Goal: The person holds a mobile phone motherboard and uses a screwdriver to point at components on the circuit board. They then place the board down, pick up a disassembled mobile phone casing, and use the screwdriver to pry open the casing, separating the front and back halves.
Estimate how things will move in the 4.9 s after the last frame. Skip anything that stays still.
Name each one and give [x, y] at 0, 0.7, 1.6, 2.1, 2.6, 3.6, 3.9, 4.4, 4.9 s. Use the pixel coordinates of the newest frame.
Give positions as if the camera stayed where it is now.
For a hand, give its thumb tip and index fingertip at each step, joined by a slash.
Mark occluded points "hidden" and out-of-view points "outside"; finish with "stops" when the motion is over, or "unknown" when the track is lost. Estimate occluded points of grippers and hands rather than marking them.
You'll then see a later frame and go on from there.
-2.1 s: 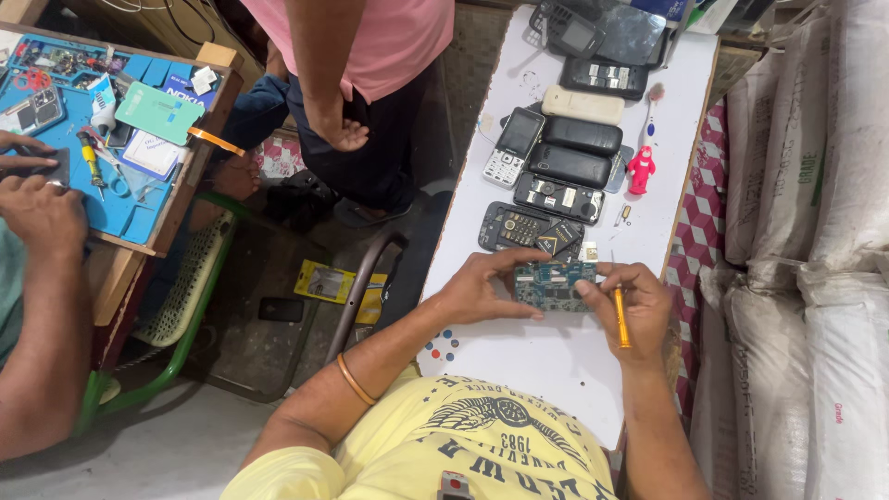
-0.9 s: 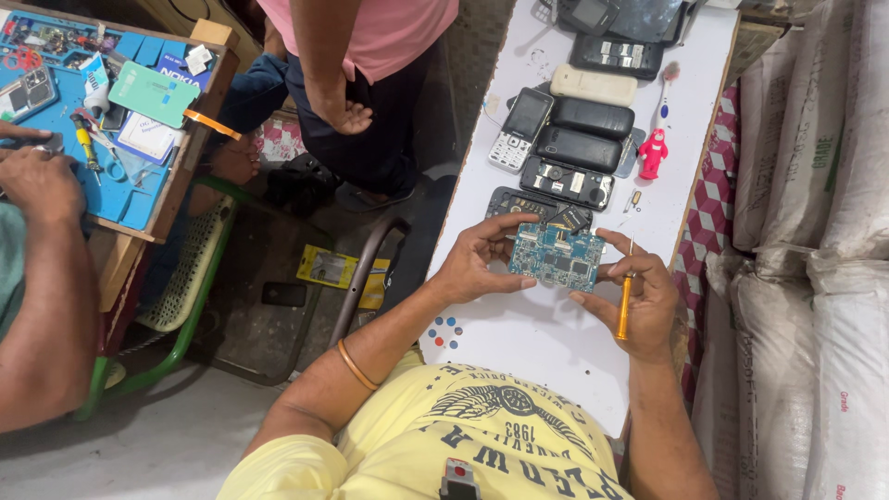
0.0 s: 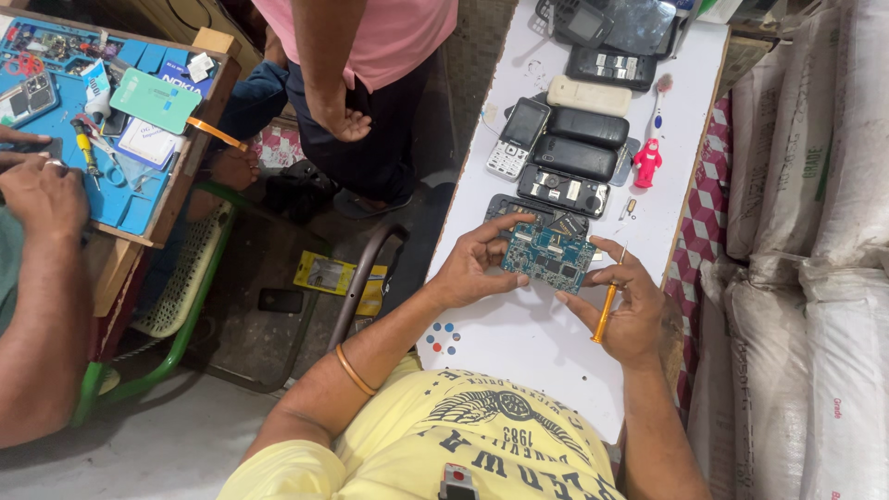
blue-green phone circuit board: [549, 256] [549, 253] [546, 268] [546, 267] [548, 258] [519, 268] [527, 283] [547, 270] [553, 275]
orange precision screwdriver: [607, 307] [606, 303] [614, 307] [612, 309] [611, 306] [589, 337] [600, 324] [630, 313] [629, 315]
left hand: [525, 282]/[532, 217] [526, 278]/[530, 212] [527, 298]/[526, 235] [526, 295]/[526, 232] [527, 284]/[529, 215] [511, 255]/[516, 207] [522, 274]/[530, 225] [531, 283]/[542, 242] [527, 267]/[538, 248]
right hand: [561, 297]/[594, 275] [561, 292]/[597, 271] [567, 304]/[599, 270] [565, 306]/[594, 276] [561, 300]/[598, 270] [540, 323]/[562, 304] [559, 292]/[576, 291] [590, 276]/[609, 279] [585, 284]/[606, 284]

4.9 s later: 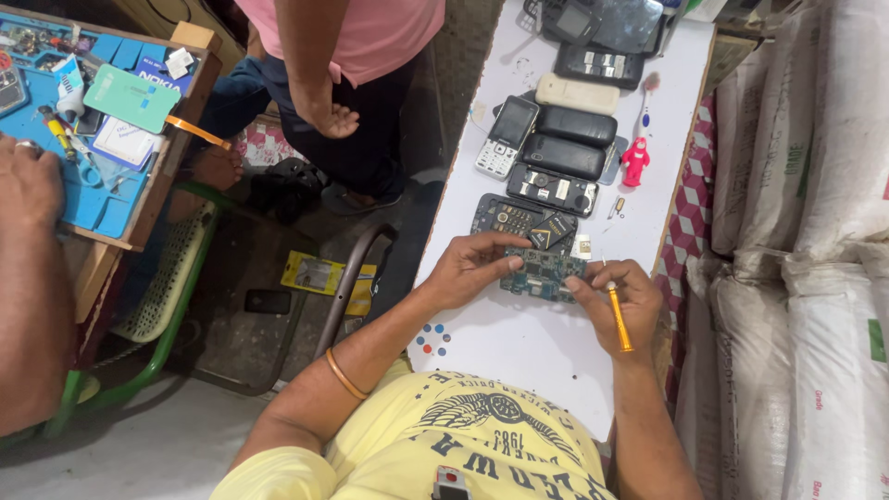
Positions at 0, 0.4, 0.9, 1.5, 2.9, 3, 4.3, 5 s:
blue-green phone circuit board: [543, 275] [555, 274] [559, 276] [548, 252] [549, 267] [548, 265] [532, 262] [530, 265]
orange precision screwdriver: [618, 314] [628, 316] [638, 314] [633, 309] [630, 311] [629, 311] [608, 313] [607, 315]
left hand: [517, 267]/[528, 248] [529, 310]/[538, 236] [533, 313]/[536, 240] [527, 286]/[520, 220] [518, 299]/[525, 233] [517, 297]/[523, 229] [500, 280]/[515, 220] [497, 285]/[513, 227]
right hand: [574, 284]/[595, 284] [585, 280]/[607, 284] [594, 278]/[618, 283] [590, 275]/[610, 276] [575, 300]/[610, 276] [575, 299]/[609, 276] [553, 306]/[586, 280] [551, 308]/[584, 282]

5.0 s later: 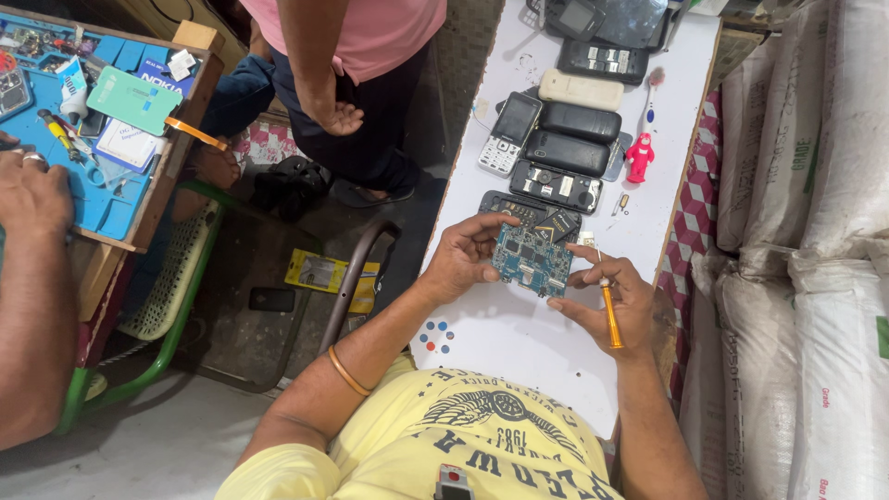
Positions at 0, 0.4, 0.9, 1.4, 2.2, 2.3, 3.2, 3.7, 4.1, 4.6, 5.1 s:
left hand: [498, 279]/[515, 221] [502, 281]/[517, 218] [506, 252]/[513, 209] [506, 251]/[514, 209] [508, 245]/[516, 209] [508, 245]/[516, 208] [507, 243]/[515, 214] [503, 237]/[512, 218] [518, 278]/[519, 210] [514, 287]/[514, 218] [516, 285]/[517, 216]

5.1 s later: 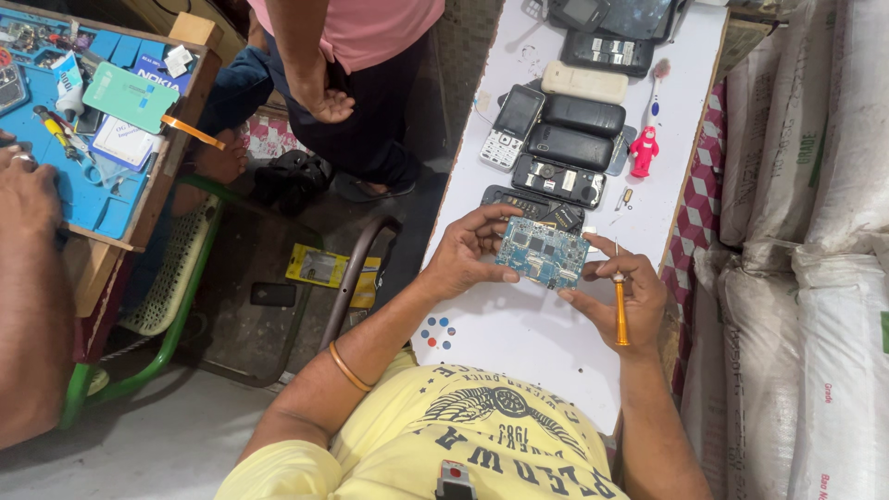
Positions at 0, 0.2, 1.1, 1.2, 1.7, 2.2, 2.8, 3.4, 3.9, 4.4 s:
left hand: [518, 283]/[519, 213] [517, 280]/[519, 212] [515, 286]/[515, 220] [515, 286]/[515, 220] [515, 286]/[514, 221] [515, 280]/[518, 214] [521, 262]/[521, 206] [521, 259]/[521, 204] [518, 257]/[521, 207] [520, 282]/[521, 213]

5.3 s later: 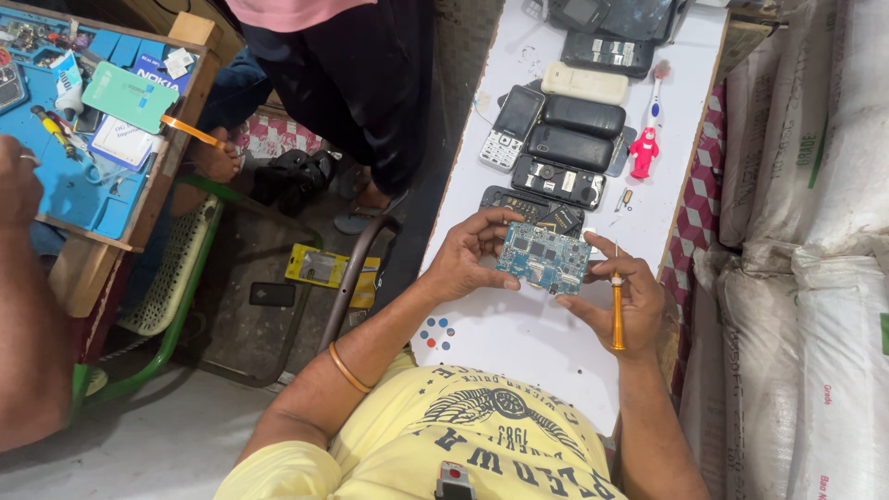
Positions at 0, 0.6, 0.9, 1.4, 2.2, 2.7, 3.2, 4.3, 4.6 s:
blue-green phone circuit board: [543, 258] [546, 262] [550, 260] [546, 269] [543, 283] [543, 278] [546, 275] [552, 252] [564, 247]
orange precision screwdriver: [617, 310] [612, 311] [615, 313] [617, 315] [606, 324] [606, 323] [607, 320] [627, 315] [636, 314]
left hand: [518, 289]/[520, 219] [519, 293]/[525, 222] [521, 286]/[530, 216] [518, 305]/[526, 231] [516, 325]/[543, 256] [517, 318]/[539, 248] [518, 306]/[528, 235] [519, 286]/[527, 209] [516, 276]/[524, 218]
right hand: [561, 300]/[596, 266] [555, 306]/[591, 272] [557, 305]/[595, 272] [559, 312]/[591, 276] [546, 328]/[581, 286] [545, 320]/[584, 283] [547, 316]/[587, 282] [571, 292]/[611, 269] [578, 288]/[621, 267]

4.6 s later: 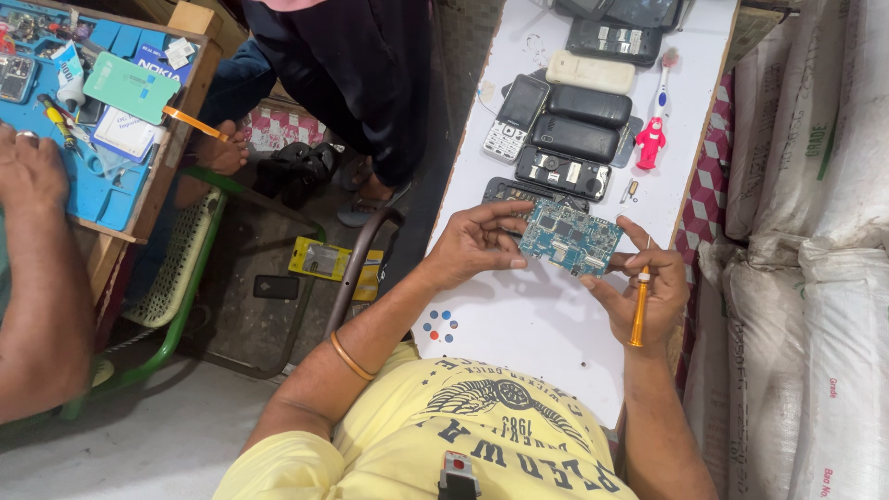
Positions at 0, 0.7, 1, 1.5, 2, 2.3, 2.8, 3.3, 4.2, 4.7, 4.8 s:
blue-green phone circuit board: [569, 237] [568, 235] [569, 233] [567, 239] [556, 247] [555, 250] [555, 250] [553, 245] [562, 248] stops
right hand: [584, 278]/[628, 258] [579, 276]/[627, 256] [581, 276]/[628, 257] [581, 278]/[626, 259] [580, 280]/[614, 258] [581, 281]/[615, 258] [583, 279]/[613, 253] [581, 279]/[610, 254] [584, 286]/[624, 257] stops

